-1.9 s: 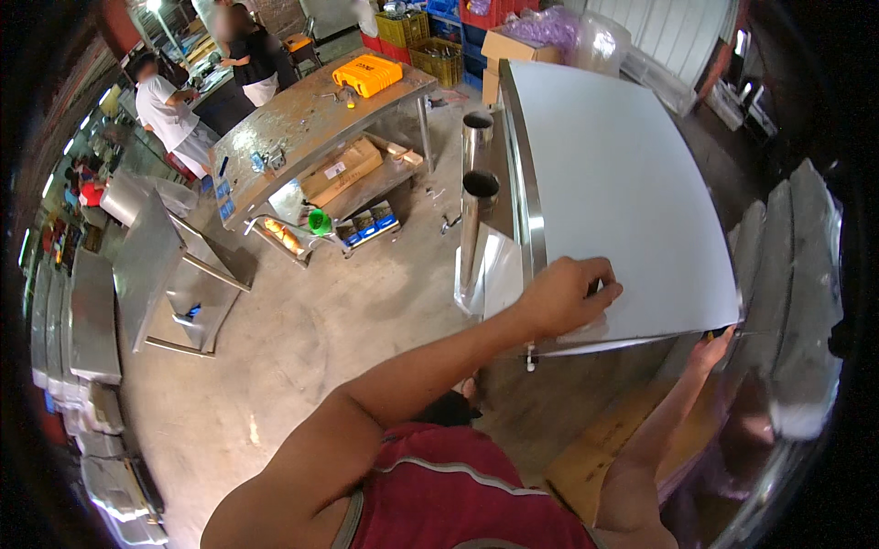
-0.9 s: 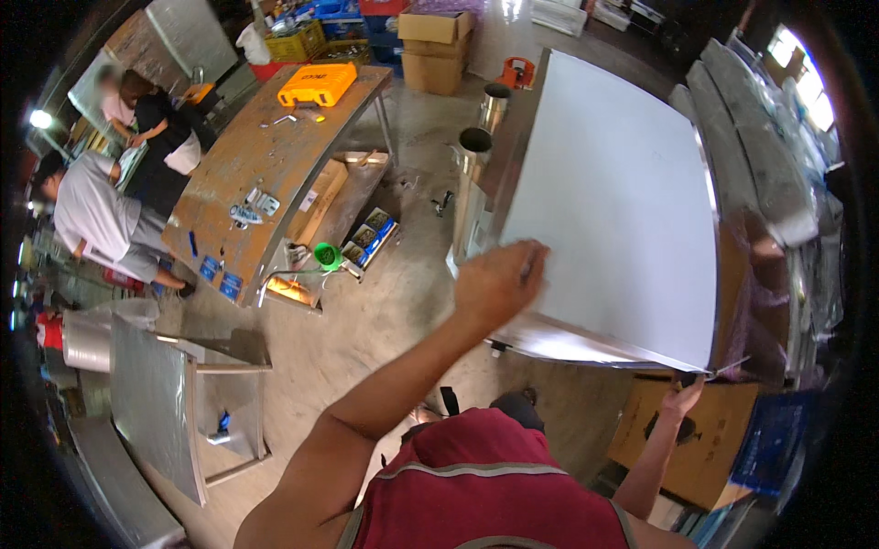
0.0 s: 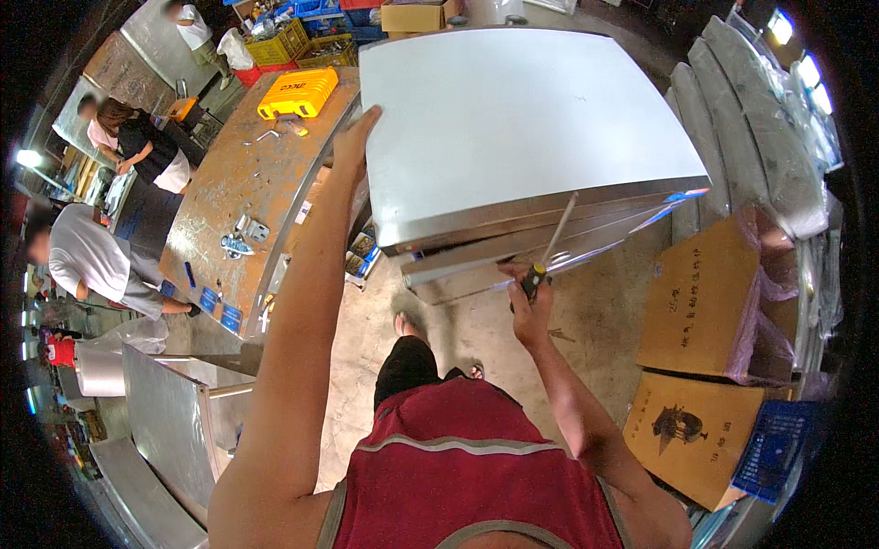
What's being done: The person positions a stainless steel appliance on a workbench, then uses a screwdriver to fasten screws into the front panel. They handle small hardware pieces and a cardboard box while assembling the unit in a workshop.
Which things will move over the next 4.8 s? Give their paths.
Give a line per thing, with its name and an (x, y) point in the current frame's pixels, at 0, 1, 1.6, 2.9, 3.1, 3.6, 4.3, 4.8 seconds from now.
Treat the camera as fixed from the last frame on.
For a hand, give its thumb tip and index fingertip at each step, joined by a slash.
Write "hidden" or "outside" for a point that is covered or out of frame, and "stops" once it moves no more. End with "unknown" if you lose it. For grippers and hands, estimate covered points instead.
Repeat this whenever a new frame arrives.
stainless steel cabinet appliance: (522, 158) (532, 141) stops
stainless steel appliance door: (529, 258) (529, 258) (536, 222) (519, 207) (517, 206) (516, 200) (507, 191) (505, 189)
black and yellow screwdriver: (544, 258) (478, 155) (433, 242) (415, 233) (415, 232) (415, 231) (427, 237) (427, 237)
left hand: (380, 107)/(380, 114) (418, 59)/(418, 69) (416, 192)/(419, 186) (415, 187)/(426, 172) (415, 187)/(426, 172) (415, 187)/(427, 171) (416, 180)/(424, 167) (412, 187)/(430, 163)
right hand: (513, 282)/(507, 269) (465, 169)/(468, 159) (428, 251)/(436, 254) (408, 238)/(411, 248) (408, 237)/(412, 245) (407, 235)/(404, 244) (420, 241)/(422, 253) (420, 240)/(420, 251)

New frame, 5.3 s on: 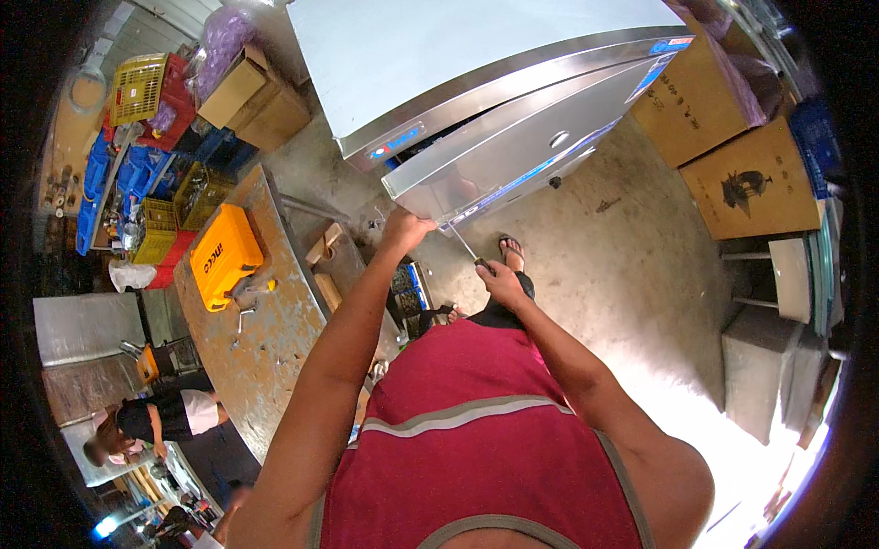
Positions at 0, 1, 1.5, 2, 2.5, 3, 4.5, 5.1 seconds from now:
black and yellow screwdriver: (475, 258) (450, 277) (417, 288) (399, 298) (361, 332) (361, 333) (394, 315) (525, 296)
chrome latch handle in plastic wrap: hidden (314, 444) (314, 444) (314, 444) (314, 444) (314, 444) (330, 426) (476, 260)
left hand: (434, 224)/(425, 208) (317, 361)/(312, 356) (315, 374)/(311, 371) (305, 367)/(304, 365) (305, 369)/(304, 363) (314, 368)/(314, 362) (336, 427)/(320, 423) (452, 261)/(423, 248)
right hand: (477, 267)/(480, 270) (462, 283)/(475, 280) (426, 293)/(439, 289) (419, 306)/(412, 293) (380, 334)/(370, 323) (379, 330)/(366, 320) (402, 327)/(392, 315) (530, 313)/(531, 297)

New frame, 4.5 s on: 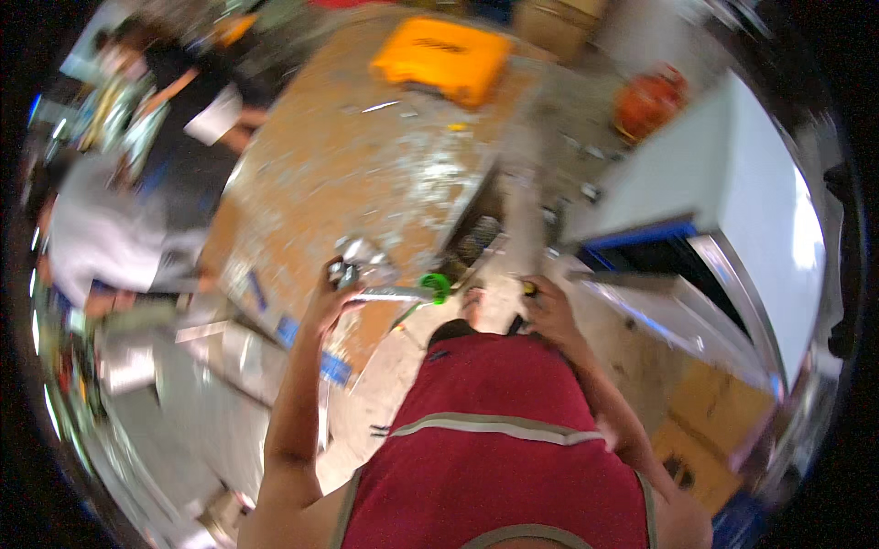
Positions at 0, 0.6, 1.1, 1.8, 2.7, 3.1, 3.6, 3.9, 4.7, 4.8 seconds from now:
stainless steel appliance door: (673, 316) (673, 316) (673, 316) (673, 316) (673, 316) (679, 300) (686, 301) stops
black and yellow screwdriver: (527, 285) (586, 378) (577, 354) (575, 336) (577, 328) (582, 313) stops
chrome latch handle in plastic wrap: (374, 288) (603, 328) (613, 308) (622, 307) (620, 304) (626, 291) stops
left hand: (361, 285)/(343, 260) (583, 304)/(570, 265) (586, 287)/(586, 282) (591, 292)/(591, 275) (589, 291)/(591, 267) (598, 277)/(597, 255) (599, 274)/(598, 249) (598, 274)/(599, 251) (602, 273)/(609, 255) (602, 273)/(609, 256)
right hand: (522, 300)/(524, 283) (577, 390)/(587, 383) (569, 371)/(577, 362) (565, 353)/(571, 348) (570, 339)/(573, 335) (568, 328)/(573, 332) (575, 330)/(567, 327) (577, 335)/(569, 329) (583, 345)/(573, 338) (583, 347)/(574, 340)

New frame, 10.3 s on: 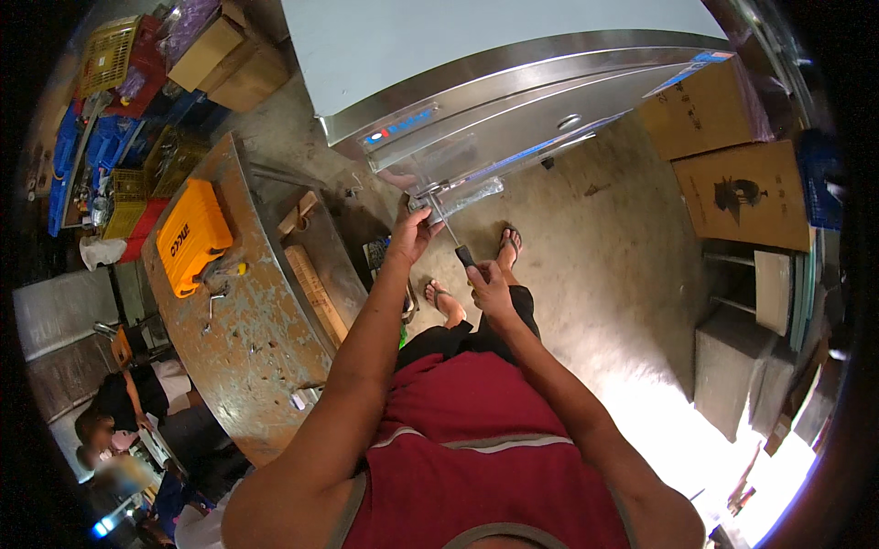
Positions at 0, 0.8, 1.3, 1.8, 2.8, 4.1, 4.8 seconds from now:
stainless steel appliance door: (522, 137) (522, 137) (522, 137) (522, 137) (528, 195) (534, 179) (542, 144)
black and yellow screwdriver: (460, 250) (458, 251) (455, 252) (473, 264) hidden hidden (502, 240)
chrome latch handle in plastic wrap: (456, 199) (458, 196) (457, 199) (456, 201) (481, 232) stops
small metal screw: hidden hidden hidden hidden hidden (278, 349) (439, 300)
left hand: (427, 208)/(418, 189) (423, 200)/(433, 202) (426, 202)/(434, 202) (450, 209)/(440, 197) (260, 349)/(258, 349) (289, 356)/(285, 352) (429, 300)/(432, 294)
right hand: (473, 264)/(471, 268) (461, 265)/(466, 265) (461, 262)/(460, 268) (477, 251)/(470, 268) (544, 225)/(548, 195) (544, 223)/(533, 200) (523, 231)/(504, 206)

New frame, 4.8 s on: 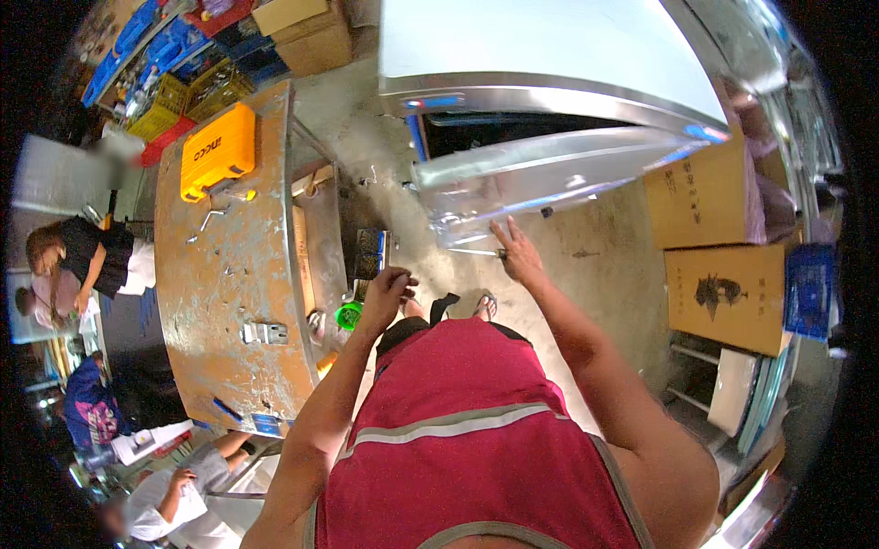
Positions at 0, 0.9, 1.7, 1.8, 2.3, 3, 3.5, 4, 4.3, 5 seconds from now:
stainless steel appliance door: (543, 178) (531, 168) (531, 168) (531, 168) (531, 168) (531, 161) (523, 156) stops
black and yellow screwdriver: (483, 253) (495, 272) (479, 272) (476, 270) (471, 261) (460, 250) (459, 249) stops
chrome latch handle in plastic wrap: (464, 229) (464, 229) (464, 229) (464, 229) (464, 229) (464, 202) (457, 201) stops
small metal screw: (411, 279) (451, 233) (450, 224) (450, 222) (450, 219) hidden hidden hidden hidden hidden
left hand: (402, 275)/(406, 273) (444, 227)/(451, 229) (447, 220)/(450, 225) (448, 218)/(450, 222) (452, 217)/(451, 215) (436, 184)/(428, 163) (426, 219)/(416, 222) (455, 222)/(453, 228) stops
right hand: (504, 252)/(494, 223) (502, 288)/(503, 273) (485, 290)/(491, 277) (481, 287)/(486, 273) (474, 274)/(477, 265) (468, 263)/(466, 264) (478, 267)/(464, 266) (470, 269)/(460, 273) (477, 273)/(458, 275) (475, 266)/(452, 272)

